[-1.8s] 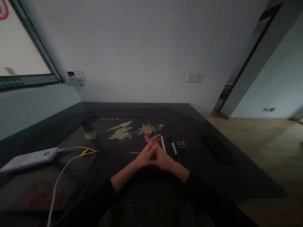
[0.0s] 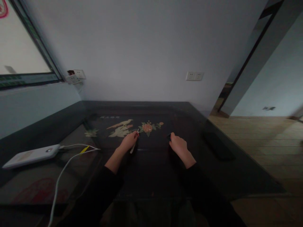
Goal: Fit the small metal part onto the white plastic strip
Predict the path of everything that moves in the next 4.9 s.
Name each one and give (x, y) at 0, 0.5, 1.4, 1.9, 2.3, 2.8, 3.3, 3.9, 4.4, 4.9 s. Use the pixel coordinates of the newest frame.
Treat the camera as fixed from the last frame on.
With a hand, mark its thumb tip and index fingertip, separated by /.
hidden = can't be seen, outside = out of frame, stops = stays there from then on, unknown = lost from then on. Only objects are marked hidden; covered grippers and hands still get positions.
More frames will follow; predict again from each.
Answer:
white plastic strip (toothbrush-like): (134, 143) (134, 144) (136, 137) stops
black and silver razor handle: (169, 137) (169, 137) (152, 139) (146, 141) stops
small clear cartridge case: (181, 142) (181, 142) (181, 142) (180, 142) (174, 140) (161, 141) (157, 140) stops
left hand: (137, 136)/(139, 137) (136, 138)/(136, 137) (152, 141)/(154, 143) (147, 141)/(147, 140) (148, 141)/(148, 140) (148, 141)/(147, 140) (146, 142)/(147, 139) (148, 141)/(148, 138) (146, 142)/(147, 139) (147, 139)/(147, 137)
right hand: (172, 141)/(172, 138) (173, 142)/(172, 140) (153, 144)/(154, 145) (178, 138)/(182, 133) (173, 143)/(174, 139) (160, 147)/(160, 139) (157, 144)/(156, 138) stops

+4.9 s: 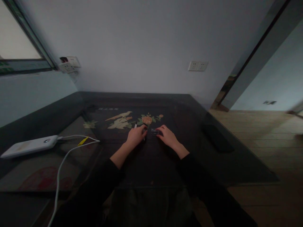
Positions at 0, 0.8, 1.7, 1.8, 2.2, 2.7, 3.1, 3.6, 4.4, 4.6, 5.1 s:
left hand: (147, 131)/(146, 129) (154, 156)/(152, 159) stops
right hand: (158, 135)/(156, 131) (159, 150)/(159, 153) (159, 150)/(159, 154) (159, 150)/(159, 154) (160, 150)/(161, 154) stops

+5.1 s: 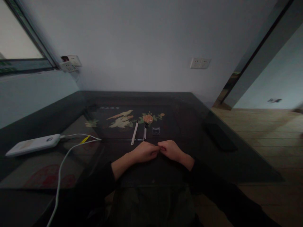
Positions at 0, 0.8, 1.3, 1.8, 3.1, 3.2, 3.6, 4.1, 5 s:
black and silver razor handle: (145, 133) (146, 133) (146, 132) (146, 132) (160, 136) (161, 134) (162, 130) (160, 132) (161, 132)
small metal razor blade head: (147, 125) (147, 124) (147, 124) (147, 124) (162, 121) (165, 120) (157, 122) (152, 127) (152, 128)
left hand: (154, 153)/(152, 156) (146, 132)/(144, 134) (147, 133)/(143, 135) (146, 133)/(143, 136) (160, 139)/(159, 143) (160, 140)/(159, 143) (150, 129)/(152, 130) (151, 130)/(152, 126) (152, 131)/(152, 127)
right hand: (162, 149)/(164, 152) (161, 148)/(164, 152) (161, 148)/(164, 151) (161, 148)/(165, 150) (159, 131)/(156, 132) (162, 129)/(159, 130) (162, 128)/(160, 120) (157, 134)/(155, 126) (159, 133)/(154, 127)

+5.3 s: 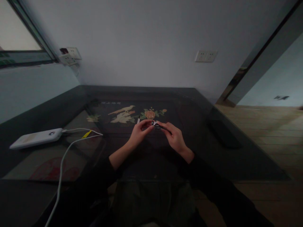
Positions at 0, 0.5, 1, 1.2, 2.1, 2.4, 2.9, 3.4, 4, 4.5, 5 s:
white plastic strip (toothbrush-like): (138, 121) (138, 121) (138, 121) (138, 121) (138, 121) (138, 121) (135, 131) (137, 126) (158, 108) (166, 114) (166, 116)
black and silver razor handle: (164, 128) (168, 125) (164, 126) (156, 130) (156, 134) (156, 137) stops
small metal razor blade head: (153, 123) (149, 120) (145, 117) (139, 115) (138, 117) (137, 116) (133, 114) (132, 112) (141, 114) (158, 122) (157, 123)
left hand: (155, 126)/(154, 122) (151, 124)/(150, 117) (148, 122)/(145, 114) (141, 119)/(138, 112) (140, 121)/(138, 114) (139, 120)/(137, 113) (135, 117)/(133, 111) (134, 116)/(133, 110) (144, 118)/(140, 110) (162, 127)/(159, 117) (160, 128)/(159, 118)
right hand: (162, 129)/(157, 122) (164, 126)/(162, 118) (163, 127)/(163, 124) (156, 130)/(156, 128) (156, 133)/(154, 132) (153, 133)/(153, 131) (135, 125)/(138, 123) (138, 125)/(137, 121) (160, 116)/(159, 115) (161, 121)/(160, 125) (160, 122)/(159, 123)

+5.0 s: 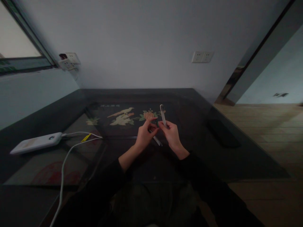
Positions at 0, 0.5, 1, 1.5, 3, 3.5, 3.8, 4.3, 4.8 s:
white plastic strip (toothbrush-like): (163, 117) (166, 114) (162, 118) (160, 122) (164, 113) (155, 118) stops
small metal razor blade head: (156, 124) (158, 127) (158, 129) (156, 133) (150, 117) (145, 113) stops
left hand: (159, 129)/(157, 119) (155, 121)/(157, 125) (158, 127)/(159, 128) (160, 135)/(158, 133) (148, 117)/(150, 115) (145, 115)/(145, 110) (146, 116)/(146, 110) stops
right hand: (158, 123)/(158, 124) (161, 122)/(161, 124) (159, 127)/(159, 129) (159, 133)/(160, 136) (165, 118)/(161, 117) (159, 125)/(155, 122) stops

